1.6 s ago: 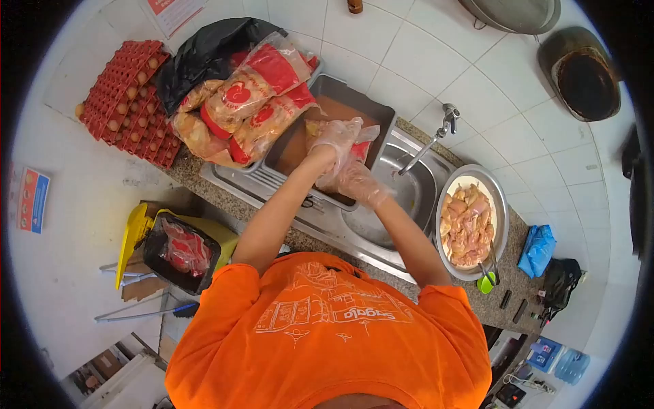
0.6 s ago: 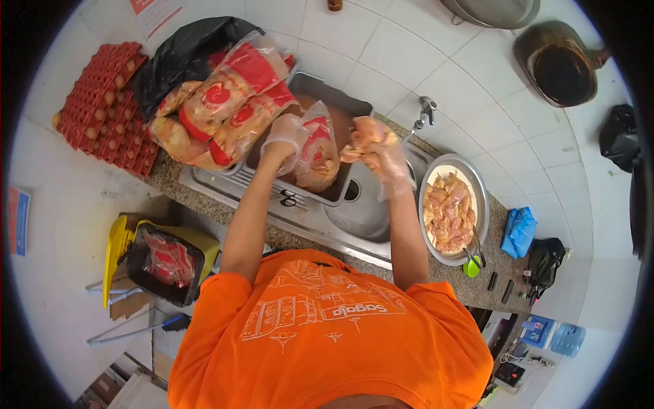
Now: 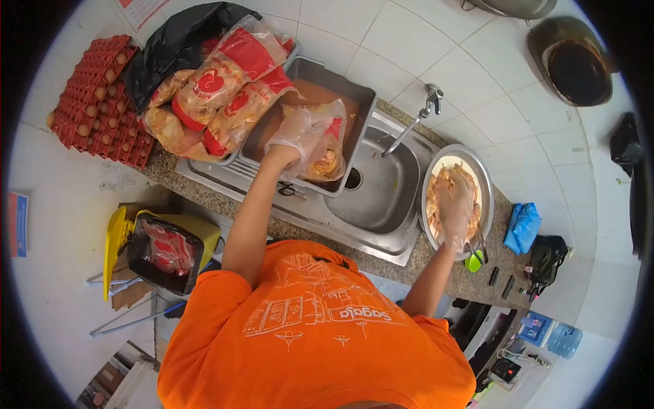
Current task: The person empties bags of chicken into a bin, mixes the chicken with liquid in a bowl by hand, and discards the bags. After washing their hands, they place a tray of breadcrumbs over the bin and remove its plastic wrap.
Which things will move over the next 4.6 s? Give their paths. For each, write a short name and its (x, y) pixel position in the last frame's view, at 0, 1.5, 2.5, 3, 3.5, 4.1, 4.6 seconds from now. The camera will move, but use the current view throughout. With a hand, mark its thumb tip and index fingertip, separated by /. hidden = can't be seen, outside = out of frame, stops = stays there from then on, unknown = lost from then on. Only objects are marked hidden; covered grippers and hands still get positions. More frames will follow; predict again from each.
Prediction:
red and clear plastic chicken bag: (320, 141) (310, 138) (313, 138) (330, 134) (333, 143) (312, 116) (305, 129)
handful of raw chicken: hidden (361, 118) (447, 165) stops
handful of raw chicken: hidden hidden hidden hidden hidden (317, 136) (333, 112)
left hand: (326, 118)/(319, 119) (301, 97)/(296, 98) (314, 104)/(303, 113) (337, 120)/(330, 119) (339, 115)/(325, 118) (313, 86)/(314, 86) (299, 95)/(300, 95)
right hand: (443, 183)/(452, 175) (361, 118)/(360, 106) (484, 144)/(487, 139) (314, 157)/(310, 154) (323, 159)/(322, 154) (315, 132)/(316, 128) (332, 103)/(331, 98)

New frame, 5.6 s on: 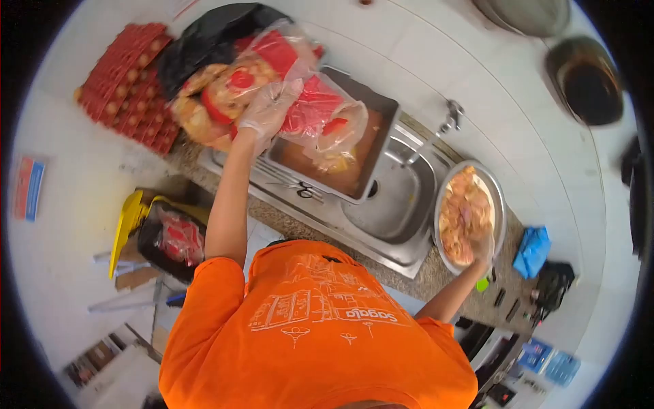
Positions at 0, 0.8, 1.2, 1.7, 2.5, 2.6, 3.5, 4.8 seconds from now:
red and clear plastic chicken bag: (322, 120) (179, 235) (179, 235) (179, 235) (179, 235) (179, 235) (179, 235) hidden
clear plastic bag with orange stripe: (335, 158) (335, 158) (335, 158) (338, 134) (353, 114) (361, 105) (337, 151) (331, 131)
left hand: (301, 81)/(308, 98) (196, 192)/(189, 186) (350, 164)/(343, 153) (343, 179)/(340, 175) (338, 104)/(335, 107) (345, 87)/(346, 94) (390, 167)/(377, 172) (356, 94)/(322, 94)
right hand: (482, 226)/(484, 226) (407, 188)/(409, 183) (364, 183)/(369, 192) (358, 184)/(364, 190) (359, 184)/(365, 192) (360, 184)/(366, 191) (362, 197)/(365, 194) (351, 114)/(349, 111)

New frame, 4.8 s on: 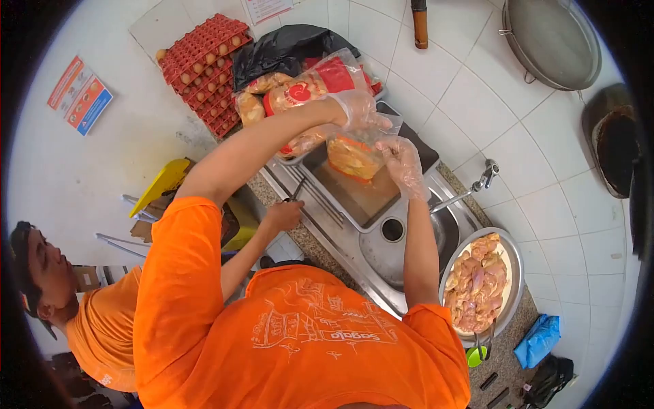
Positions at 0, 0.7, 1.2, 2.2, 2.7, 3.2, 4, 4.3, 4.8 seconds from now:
clear plastic bag with orange stripe: (357, 153) (355, 153) (367, 155) (390, 154) (398, 152) (387, 148) (358, 154) (356, 168) (354, 153)
left hand: (387, 126)/(360, 121) (385, 133)/(359, 126) (395, 131)/(370, 127) (423, 132)/(394, 121) (429, 130)/(401, 123) (415, 107)/(396, 116) (371, 101)/(368, 115) (376, 132)/(374, 123) (362, 167)/(346, 159)
right hand: (383, 146)/(382, 143) (386, 132)/(385, 135) (394, 128)/(393, 133) (414, 122)/(417, 124) (419, 124)/(425, 124) (383, 179)/(389, 176) (380, 180)/(379, 180) (365, 190)/(365, 187) (364, 193)/(366, 193)

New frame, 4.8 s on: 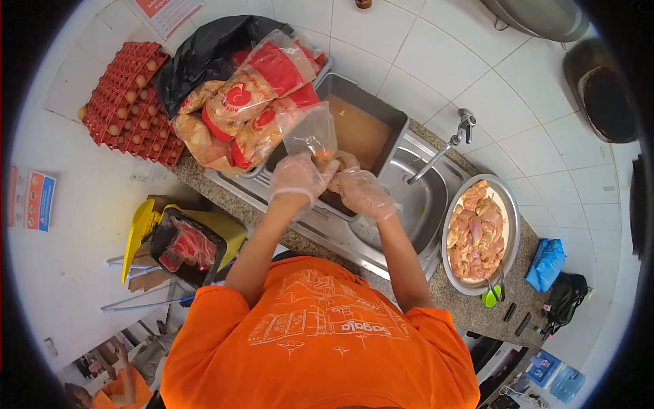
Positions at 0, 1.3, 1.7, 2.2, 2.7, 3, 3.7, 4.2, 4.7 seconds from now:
clear plastic bag with orange stripe: (317, 141) (311, 146) (319, 151) (314, 155) (312, 148) (318, 145) (317, 149) (312, 155) (309, 158)
handful of yellowish raw chicken: hidden (332, 166) (350, 153) (506, 216) hidden hidden hidden hidden hidden
handful of yellowish raw chicken: hidden hidden hidden hidden hidden hidden hidden (336, 156) (463, 177)
left hand: (332, 161)/(312, 154) (317, 161)/(316, 164) (316, 164)/(313, 166) (311, 165)/(307, 168) (322, 164)/(318, 163) (328, 165)/(322, 162) (318, 160)/(312, 157) (320, 166)/(315, 158) (311, 170)/(307, 165)
right hand: (343, 186)/(344, 185) (329, 170)/(326, 161) (346, 162)/(350, 153) (500, 215)/(505, 207) (328, 168)/(330, 169) (318, 170)/(317, 161) (331, 156)/(332, 152) (333, 159)/(341, 160) (474, 181)/(479, 188)

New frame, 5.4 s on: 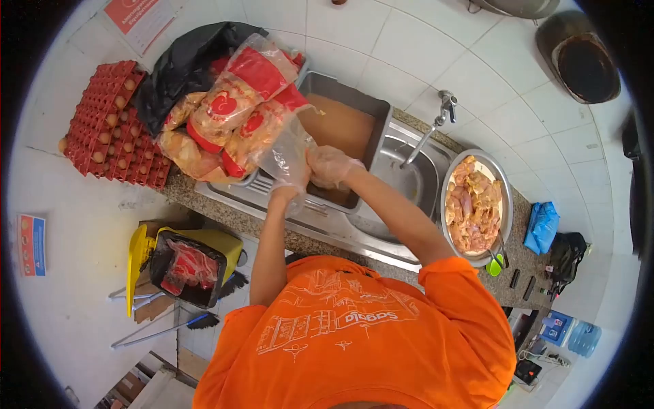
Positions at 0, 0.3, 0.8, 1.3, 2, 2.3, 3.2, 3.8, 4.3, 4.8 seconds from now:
clear plastic bag with orange stripe: (292, 156) (305, 160) (319, 152) (316, 149) (289, 152) (284, 154) (295, 156) (326, 166) (303, 142) (290, 152)
handful of yellowish raw chicken: hidden hidden hidden (327, 153) (389, 152) (495, 183) hidden hidden hidden hidden
handful of yellowish raw chicken: hidden hidden hidden hidden hidden hidden hidden hidden (332, 151) (434, 159)
left hand: (309, 163)/(307, 154) (314, 173)/(309, 166) (312, 161)/(309, 155) (314, 156)/(308, 151) (302, 157)/(295, 158) (300, 159)/(293, 159) (312, 156)/(307, 158) (322, 171)/(318, 163) (307, 147)/(296, 145) (299, 166)/(297, 160)
right hand: (312, 168)/(312, 164) (308, 154)/(297, 151) (322, 162)/(318, 153) (326, 155)/(318, 148) (391, 155)/(383, 147) (493, 174)/(490, 169) (315, 169)/(318, 164) (323, 178)/(321, 174) (335, 161)/(332, 152) (437, 162)/(440, 157)

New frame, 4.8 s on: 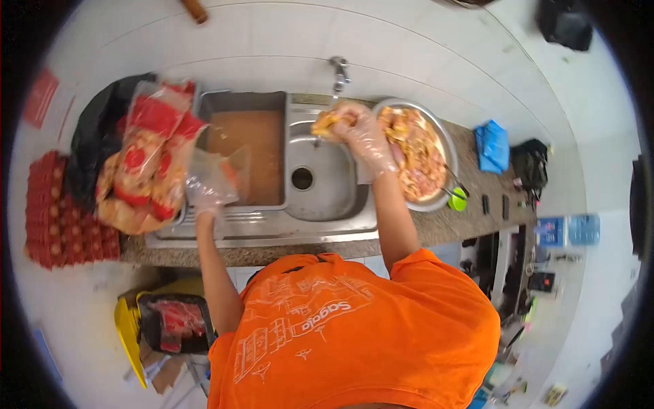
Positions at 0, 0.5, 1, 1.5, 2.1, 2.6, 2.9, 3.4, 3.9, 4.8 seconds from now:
clear plastic bag with orange stripe: (220, 176) (218, 175) (189, 184) (168, 329) (176, 322) stops
metal tongs: (456, 187) (456, 187) (456, 187) (456, 187) (456, 187) (456, 180) (457, 182) (474, 156) (492, 145) (436, 130)
left hand: (221, 185)/(218, 180) (217, 184)/(214, 177) (172, 220)/(168, 209) (160, 343)/(159, 351) (248, 219)/(243, 218) (416, 191)/(409, 191) (422, 202)/(416, 202) (417, 227)/(413, 228) (405, 248)/(403, 251) (350, 180)/(354, 177)
right hand: (337, 125)/(337, 119) (441, 137)/(441, 129) (395, 137)/(395, 133) (320, 171)/(318, 165) (367, 200)/(364, 195) (469, 194)/(471, 183) (473, 197)/(474, 193) (489, 150)/(491, 147) (517, 114)/(521, 114) (492, 85)/(488, 90)

